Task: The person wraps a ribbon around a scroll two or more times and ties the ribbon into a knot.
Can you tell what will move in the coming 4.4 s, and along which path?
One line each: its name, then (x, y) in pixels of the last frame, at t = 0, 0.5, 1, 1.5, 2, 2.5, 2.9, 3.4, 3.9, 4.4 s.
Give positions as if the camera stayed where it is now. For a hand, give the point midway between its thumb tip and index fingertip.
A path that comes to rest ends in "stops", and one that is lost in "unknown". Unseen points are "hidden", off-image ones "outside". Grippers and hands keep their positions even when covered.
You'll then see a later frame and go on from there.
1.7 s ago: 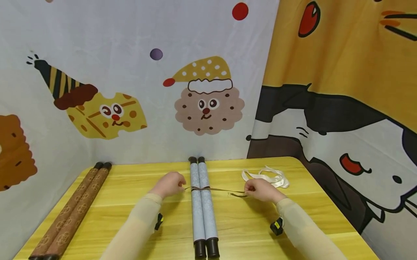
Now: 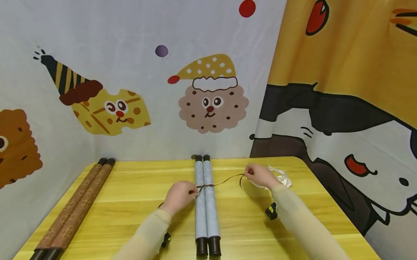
left hand: (198, 194) (200, 196) (202, 194) (201, 190) (201, 189) (188, 184) (178, 191) (177, 181) (179, 180) (208, 193)
right hand: (247, 175) (202, 153) (204, 164) (209, 183) (204, 188) (206, 188) (206, 188) (207, 185) (208, 177) (207, 176)

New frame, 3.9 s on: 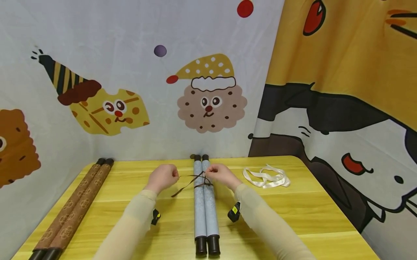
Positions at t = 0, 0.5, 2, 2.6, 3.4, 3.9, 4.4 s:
left hand: (178, 180) (207, 192) (200, 177) (197, 178) (195, 180) (193, 183) (193, 187)
right hand: (207, 176) (206, 175) (202, 177) (204, 174) (208, 180) (211, 178) (206, 187)

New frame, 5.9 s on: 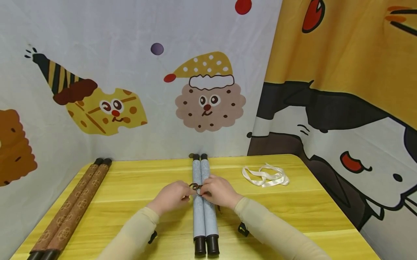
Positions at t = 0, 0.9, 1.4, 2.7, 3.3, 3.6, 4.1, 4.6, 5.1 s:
right hand: (202, 196) (206, 183) (203, 188) (202, 188) (202, 188) (203, 186) (211, 183) (219, 183) (223, 184)

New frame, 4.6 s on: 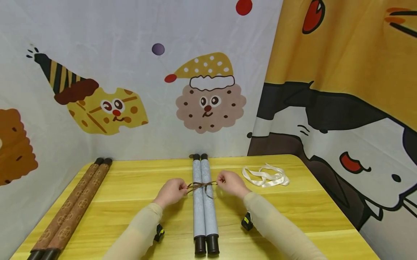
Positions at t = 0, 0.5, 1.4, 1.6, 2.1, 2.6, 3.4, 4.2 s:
left hand: (187, 193) (186, 191) (191, 176) (194, 179) (195, 182) (193, 184) (192, 186) (190, 186)

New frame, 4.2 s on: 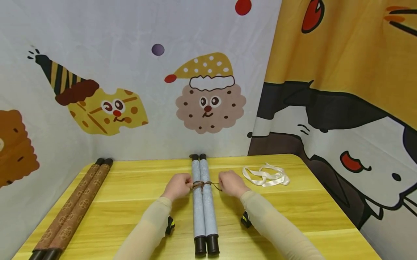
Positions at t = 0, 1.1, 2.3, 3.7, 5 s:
light blue scroll: (203, 201) (203, 201) (187, 202) (148, 203) (151, 198)
thin brown ribbon: (203, 184) (203, 184) (186, 184) (151, 185) (153, 186)
left hand: (190, 186) (184, 183) (184, 208) (142, 207) (142, 207)
right hand: (223, 184) (223, 177) (195, 205) (159, 210) (270, 182)

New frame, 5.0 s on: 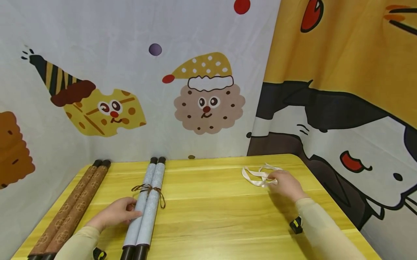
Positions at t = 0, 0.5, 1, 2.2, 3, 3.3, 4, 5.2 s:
white satin ribbon: (263, 176) (263, 177) (269, 172) (245, 178) (255, 180) (246, 190) (241, 191) (204, 186)
left hand: (140, 210) (140, 210) (140, 210) (184, 164) (198, 173) (194, 175) (177, 175) (81, 169)
right hand: (269, 182) (278, 187) (281, 146) (231, 156) (209, 171) (226, 156) (274, 178) (309, 167)

